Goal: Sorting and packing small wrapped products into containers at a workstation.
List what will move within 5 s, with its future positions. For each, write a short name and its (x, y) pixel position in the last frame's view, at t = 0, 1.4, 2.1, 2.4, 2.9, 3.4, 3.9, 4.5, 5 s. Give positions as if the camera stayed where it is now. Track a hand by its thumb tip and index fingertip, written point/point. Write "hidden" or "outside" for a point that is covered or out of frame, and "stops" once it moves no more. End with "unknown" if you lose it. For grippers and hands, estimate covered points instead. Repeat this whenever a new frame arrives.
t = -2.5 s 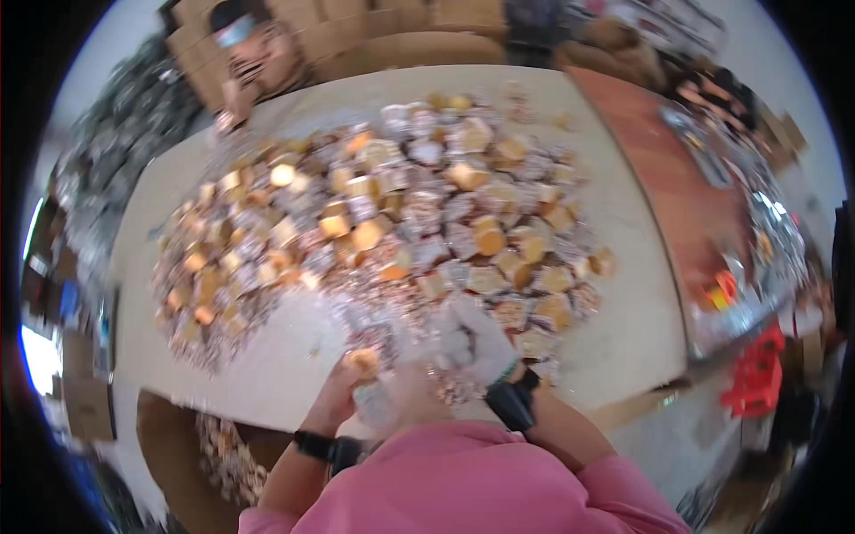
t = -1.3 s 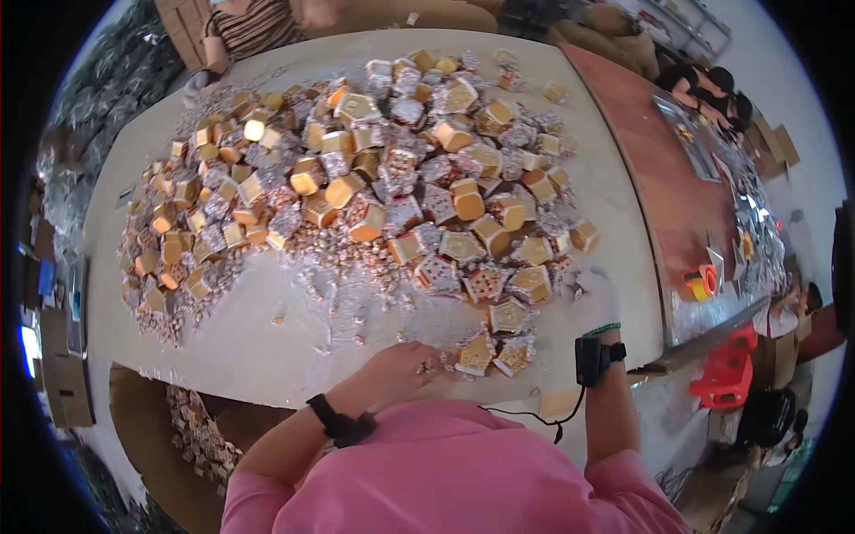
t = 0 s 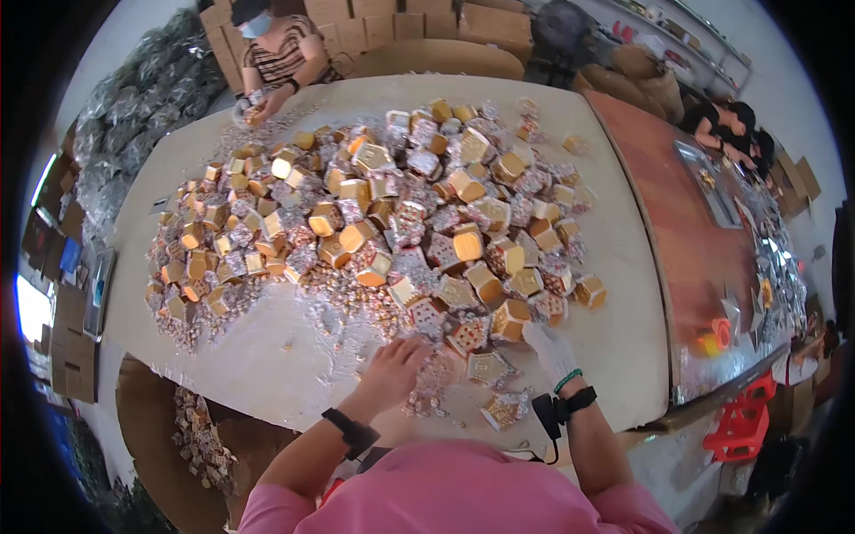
wrapped gingerbread house ornament: (427, 383) (400, 398) (409, 394) (393, 393) (383, 392) (392, 416) (382, 418) (370, 420) (335, 429)
wrapped gingerbread house ornament: (505, 409) (505, 409) (505, 409) (505, 409) (505, 409) (505, 409) (475, 411) (397, 376) (343, 382)
left hand: (411, 375)/(425, 348) (390, 389)/(390, 372) (391, 402)/(396, 363) (373, 372)/(377, 356) (363, 362)/(371, 367) (394, 390)/(400, 374) (435, 426)/(460, 391) (390, 400)/(381, 351) (348, 405)/(338, 368)
right hand: (528, 330)/(524, 330) (437, 371)/(436, 369) (428, 366)/(425, 386) (413, 377)/(415, 406) (410, 380)/(418, 411) (517, 380)/(514, 382) (476, 421)/(473, 431) (488, 454)/(488, 459) (447, 449)/(435, 452)

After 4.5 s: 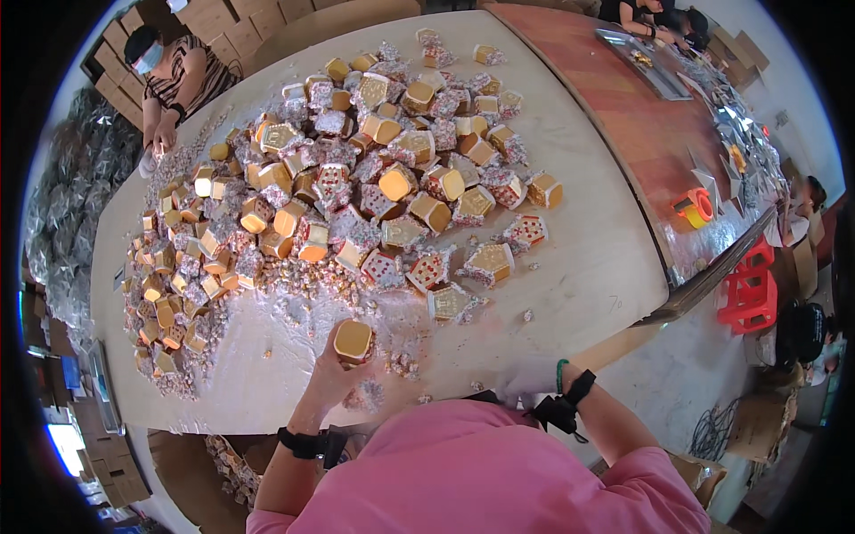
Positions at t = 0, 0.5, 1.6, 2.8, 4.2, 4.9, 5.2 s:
wrapped gingerbread house ornament: (363, 395) (336, 417) (326, 426) (347, 399) (216, 453) hidden hidden
wrapped gingerbread house ornament: (353, 342) (319, 367) (299, 377) (339, 344) (196, 444) hidden hidden
left hand: (376, 368)/(351, 321) (339, 388)/(318, 354) (322, 399)/(301, 368) (336, 366)/(327, 323) (202, 448)/(213, 438) (430, 337)/(430, 304) (436, 324)/(438, 293)
right hand: (496, 391)/(498, 396) (453, 399)/(443, 406) (503, 293)/(498, 276) (374, 339)/(372, 338) (422, 304)/(418, 298) (525, 304)/(529, 298) (523, 319)/(522, 316)

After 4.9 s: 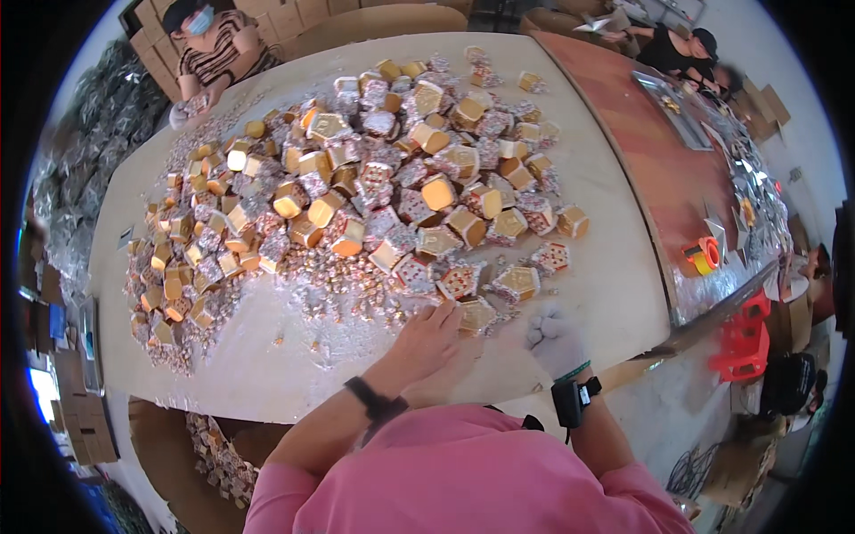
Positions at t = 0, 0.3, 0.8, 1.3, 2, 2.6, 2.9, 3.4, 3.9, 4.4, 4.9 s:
wrapped gingerbread house ornament: (474, 316) (474, 317) (461, 342) (440, 323) (501, 335) (490, 338) (468, 328) (436, 365) (423, 363) (417, 370) (414, 368)
wrapped gingerbread house ornament: (517, 283) (517, 283) (517, 283) (517, 283) (523, 281) (499, 296) (465, 282) (452, 312) (434, 312) (435, 326) (411, 308)
left hand: (450, 346)/(455, 315) (455, 335)/(463, 305) (444, 346)/(439, 323) (405, 305)/(419, 302) (511, 308)/(502, 266) (510, 321)/(485, 291) (453, 290)/(455, 284) (438, 330)/(440, 302) (432, 344)/(411, 319) (423, 355)/(410, 321) (398, 330)/(389, 309)
right hand: (545, 325)/(549, 320) (540, 339)/(540, 337) (479, 330)/(473, 349) (472, 310)/(468, 335) (536, 297)/(537, 305) (512, 309)/(512, 308) (523, 293)/(516, 299) (491, 309)/(488, 307) (471, 315)/(473, 321) (465, 317)/(471, 341) (475, 286)/(475, 306)

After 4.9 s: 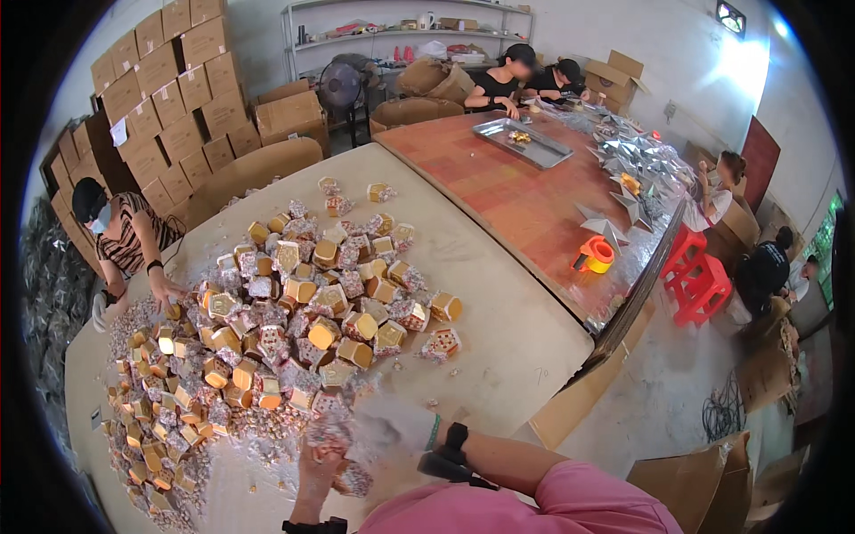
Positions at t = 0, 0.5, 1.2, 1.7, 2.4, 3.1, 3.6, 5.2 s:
wrapped gingerbread house ornament: (353, 478) (263, 523) hidden hidden hidden hidden hidden hidden
wrapped gingerbread house ornament: (329, 434) (222, 511) hidden hidden hidden hidden hidden hidden
wrapped gingerbread house ornament: (441, 344) (441, 344) (441, 344) (441, 344) (439, 344) (420, 340) (343, 442) (325, 436)
left hand: (334, 452)/(322, 439) (233, 520)/(240, 513) outside (286, 485)/(285, 477) (330, 481)/(329, 474) (340, 467)/(341, 460) (329, 417)/(335, 407) (294, 426)/(301, 419)
right hand: (365, 401)/(372, 416) (377, 419)/(380, 422) (381, 421)/(380, 421) (439, 400)/(435, 398) (450, 341)/(456, 342) (415, 353)/(430, 330) (361, 451)/(336, 419) (339, 417)/(352, 438)

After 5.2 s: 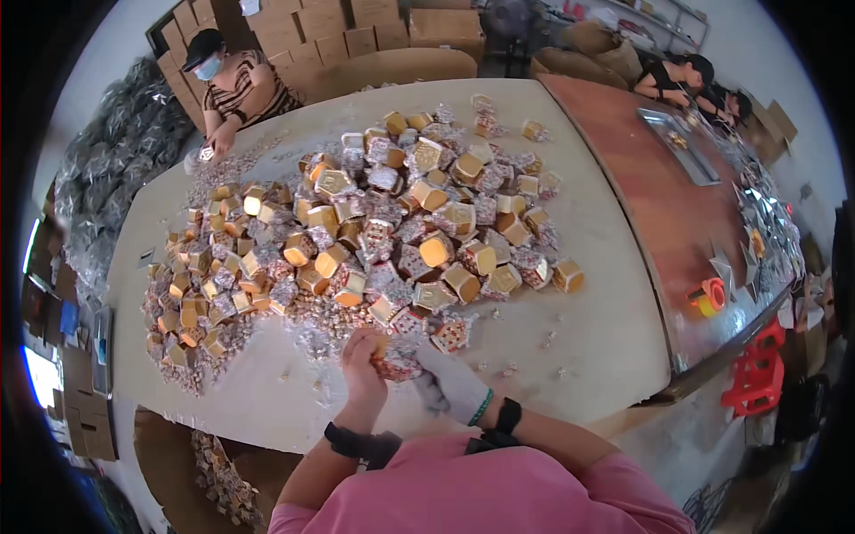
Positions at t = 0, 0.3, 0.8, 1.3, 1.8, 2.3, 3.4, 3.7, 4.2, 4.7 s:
wrapped gingerbread house ornament: (395, 360) (391, 359) (432, 395) (423, 397) (390, 399) (387, 404) (372, 409) (358, 407) (370, 413) (336, 404)
wrapped gingerbread house ornament: (450, 334) (452, 332) (454, 331) (432, 342) (406, 358) (409, 359) (369, 371) (353, 362) (374, 363) (310, 359)
wrapped gingerbread house ornament: (407, 324) (407, 324) (407, 324) (407, 324) (407, 324) (407, 324) (407, 324) (407, 324) (423, 368) (433, 358)
left hand: (366, 337)/(378, 332) (369, 345)/(382, 340) (441, 367)/(436, 348) (437, 361)/(424, 344) (408, 379)/(402, 350) (397, 374)/(395, 344) (364, 371)/(369, 363) (342, 371)/(366, 360) (364, 364)/(391, 355) (297, 375)/(318, 369)
right hand: (422, 348)/(426, 375) (444, 334)/(441, 347) (470, 302)/(476, 317) (464, 320)/(468, 326) (451, 345)/(455, 362) (453, 345)/(456, 371) (424, 361)/(437, 351) (449, 357)/(458, 369) (449, 360)/(460, 373) (460, 344)/(447, 353)

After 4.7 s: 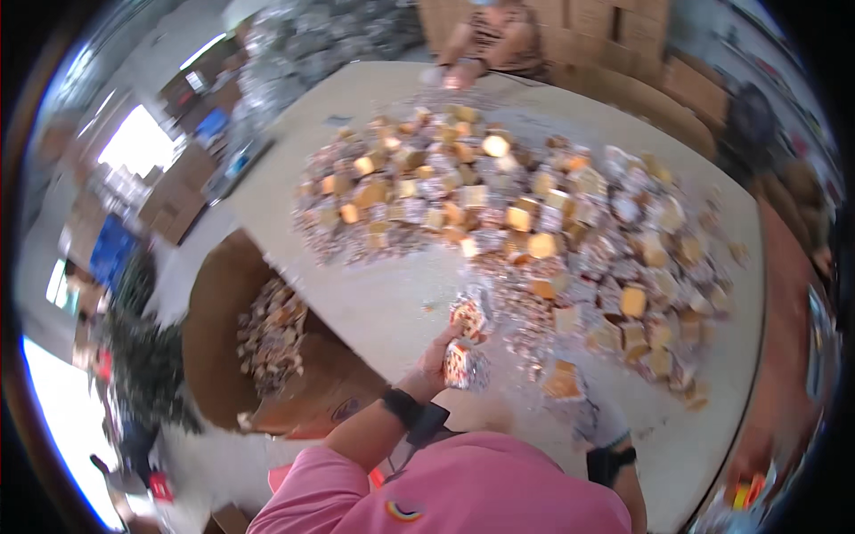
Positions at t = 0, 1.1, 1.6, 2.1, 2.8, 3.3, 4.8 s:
wrapped gingerbread house ornament: (564, 383) (506, 379) (516, 398) (537, 368) (542, 348) (555, 394) (501, 383)
wrapped gingerbread house ornament: (572, 318) (572, 318) (572, 318) (572, 318) (570, 313) (565, 351) (512, 338)
left hand: (451, 319)/(471, 327) (522, 350)/(516, 356) (522, 376)/(518, 398) (537, 341)/(535, 356) (563, 331)/(558, 304) (554, 368)/(549, 339) (491, 328)/(507, 333)
right hand: (594, 388)/(578, 387) (540, 383)/(542, 382) (517, 425)/(525, 418) (582, 392)/(573, 405) (573, 401)/(566, 403) (590, 372)/(581, 378) (616, 355)/(605, 378)

